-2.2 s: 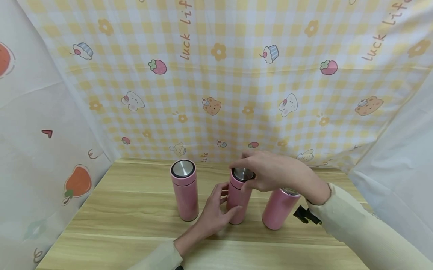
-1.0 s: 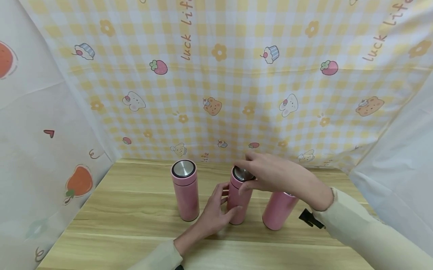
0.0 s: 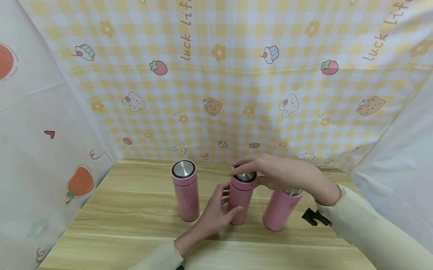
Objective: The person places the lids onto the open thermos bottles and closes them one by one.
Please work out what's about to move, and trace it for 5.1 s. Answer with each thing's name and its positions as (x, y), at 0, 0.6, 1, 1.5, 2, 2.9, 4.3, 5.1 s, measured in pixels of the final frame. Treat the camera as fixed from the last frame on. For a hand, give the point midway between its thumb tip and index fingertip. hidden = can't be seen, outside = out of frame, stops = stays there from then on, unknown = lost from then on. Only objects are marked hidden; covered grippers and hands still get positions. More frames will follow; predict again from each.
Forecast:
left hand: (236, 196) (236, 196) (236, 196) (236, 195) (236, 195) (230, 204) (266, 222) (280, 204)
right hand: (240, 181) (239, 180) (240, 180) (238, 181) (238, 180) (255, 175) (318, 191) (326, 203)

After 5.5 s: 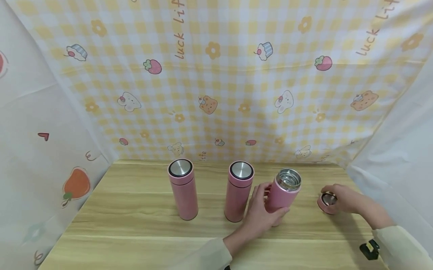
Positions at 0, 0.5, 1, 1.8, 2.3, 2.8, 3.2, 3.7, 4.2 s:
pink thermos lid with steel top: (328, 202) (327, 202) (323, 196) (323, 188) (321, 186) (321, 181) (319, 173) (307, 168) (292, 172)
right hand: (322, 202) (320, 203) (317, 198) (315, 189) (313, 189) (312, 184) (311, 176) (299, 172) (284, 176)

